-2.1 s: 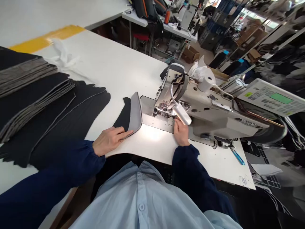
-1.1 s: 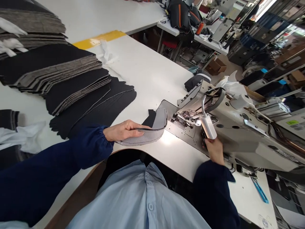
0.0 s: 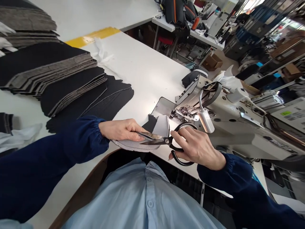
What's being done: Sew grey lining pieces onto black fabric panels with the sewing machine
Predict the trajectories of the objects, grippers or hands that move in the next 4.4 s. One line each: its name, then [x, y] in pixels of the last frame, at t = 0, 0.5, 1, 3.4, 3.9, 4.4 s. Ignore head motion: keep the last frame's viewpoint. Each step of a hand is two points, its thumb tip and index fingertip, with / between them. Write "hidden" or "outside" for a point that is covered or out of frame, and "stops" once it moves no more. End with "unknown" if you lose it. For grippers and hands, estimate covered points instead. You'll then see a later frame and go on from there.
left hand: [148, 146]/[152, 147] [147, 146]/[152, 144] [150, 146]/[154, 144] outside unknown

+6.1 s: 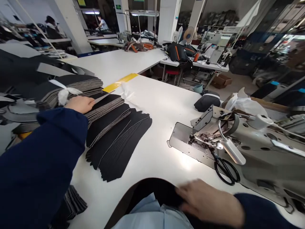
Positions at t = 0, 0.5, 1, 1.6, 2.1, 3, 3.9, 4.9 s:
long black fabric strip: [130, 145] [135, 159] [161, 166] [163, 162] [154, 172] [151, 177] [168, 173] [178, 171]
wide grey and black fabric panel: [101, 102] [103, 99] [147, 127] [174, 140] [178, 140] [176, 140] [173, 139] [176, 136]
left hand: [96, 100]/[92, 102] [92, 99]/[94, 104] [152, 125]/[153, 115] [169, 151]/[178, 147] [179, 151]/[184, 149] [181, 150]/[186, 149] [176, 151]/[183, 148] [176, 140]/[183, 141]

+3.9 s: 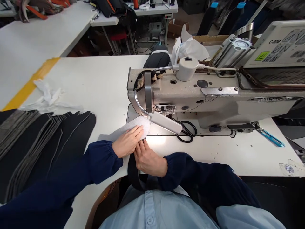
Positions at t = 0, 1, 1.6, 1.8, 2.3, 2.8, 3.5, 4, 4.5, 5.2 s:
long black fabric strip: [133, 167] [144, 158] [145, 140] [147, 141] [149, 145] [149, 140] [149, 126] hidden hidden [120, 164]
wide grey and black fabric panel: [129, 129] [130, 124] [134, 123] [136, 123] [136, 120] [135, 115] [134, 102] [131, 96] [130, 111] [129, 137]
left hand: [134, 140]/[144, 131] [131, 129]/[141, 124] [124, 142]/[134, 140] [130, 146]/[138, 144] [137, 145]/[147, 139] [140, 137]/[145, 141] [145, 125]/[147, 127] [144, 117]/[143, 121] unknown
right hand: [136, 157]/[133, 147] [146, 158]/[144, 143] [145, 163]/[142, 149] [147, 158]/[143, 150] [146, 163]/[144, 161] [142, 157]/[140, 148] [140, 141]/[141, 134] [138, 138]/[139, 128] [139, 138]/[139, 129] [133, 152]/[125, 152]

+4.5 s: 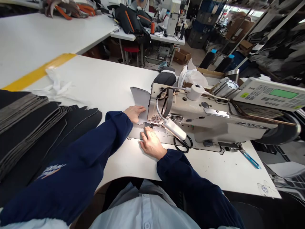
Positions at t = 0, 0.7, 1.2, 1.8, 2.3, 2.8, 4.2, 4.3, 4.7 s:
long black fabric strip: hidden [117, 165] [101, 172] [124, 135] [129, 130] [130, 128] [131, 126] [132, 123] [135, 115]
wide grey and black fabric panel: [138, 115] [133, 138] [119, 171] [124, 145] [123, 157] [125, 155] [137, 125] [138, 123] [140, 115]
narrow curved grey lining piece: hidden hidden [17, 133] [132, 161] [131, 163] [133, 161] [142, 144] [142, 142] [144, 135]
right hand: [140, 142]/[141, 133] [134, 154]/[125, 153] [137, 167]/[125, 168] [133, 160]/[130, 158] [136, 161]/[132, 157] [139, 160]/[132, 159] [141, 162]/[141, 164] [142, 158]/[141, 161] [146, 147]/[145, 149]

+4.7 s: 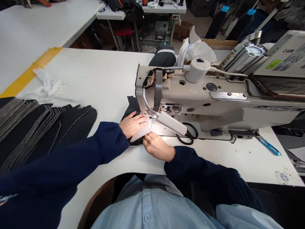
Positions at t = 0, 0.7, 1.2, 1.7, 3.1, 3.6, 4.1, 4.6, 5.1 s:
long black fabric strip: [130, 108] [129, 106] [128, 102] [120, 97] [114, 98] hidden hidden hidden hidden
wide grey and black fabric panel: [135, 107] [134, 107] [134, 105] [129, 107] [139, 116] [118, 140] hidden hidden hidden
narrow curved grey lining piece: [143, 129] [146, 120] [144, 114] [131, 87] [122, 92] [91, 121] hidden hidden hidden
long black fabric strip: hidden hidden hidden [72, 132] [72, 132] [72, 132] [72, 132] [68, 165] [115, 181]
wide grey and black fabric panel: hidden hidden hidden hidden hidden hidden outside outside [67, 136]
left hand: [141, 126]/[146, 124] [140, 129]/[146, 127] [146, 126]/[146, 126] [149, 124]/[147, 126] [141, 102]/[143, 99] [110, 119]/[112, 120] unknown
right hand: [145, 141]/[145, 144] [143, 139]/[143, 139] [139, 143]/[138, 141] [139, 141]/[139, 137] [146, 131]/[141, 126] [128, 155]/[118, 153] [89, 158]/[83, 146] [88, 164]/[80, 153] [130, 170]/[120, 164]

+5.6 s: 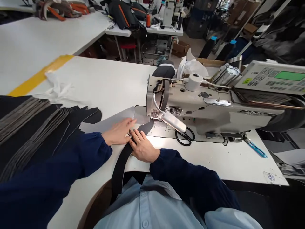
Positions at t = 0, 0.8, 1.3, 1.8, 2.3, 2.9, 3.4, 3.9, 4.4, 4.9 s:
long black fabric strip: [126, 154] [123, 170] [122, 172] [125, 159] [132, 161] [142, 162] [146, 150] [149, 139] [151, 136] [151, 140]
wide grey and black fabric panel: [119, 121] [134, 128] [133, 127] [134, 126] [132, 127] [134, 127] [135, 122] [139, 120] [143, 117] [142, 116]
left hand: [126, 135]/[135, 122] [140, 135]/[149, 130] [144, 132]/[148, 129] [137, 135]/[146, 131] [142, 133]/[148, 129] [137, 136]/[147, 129] [144, 126]/[147, 123] [135, 134]/[143, 130] [142, 135]/[147, 132] [143, 138]/[149, 140]
right hand: [131, 152]/[128, 138] [130, 150]/[130, 143] [131, 150]/[130, 146] [130, 151]/[130, 140] [135, 152]/[133, 143] [143, 159]/[141, 145] [145, 161]/[144, 145] [145, 159]/[145, 142] [147, 154]/[144, 148] [144, 157]/[140, 153]

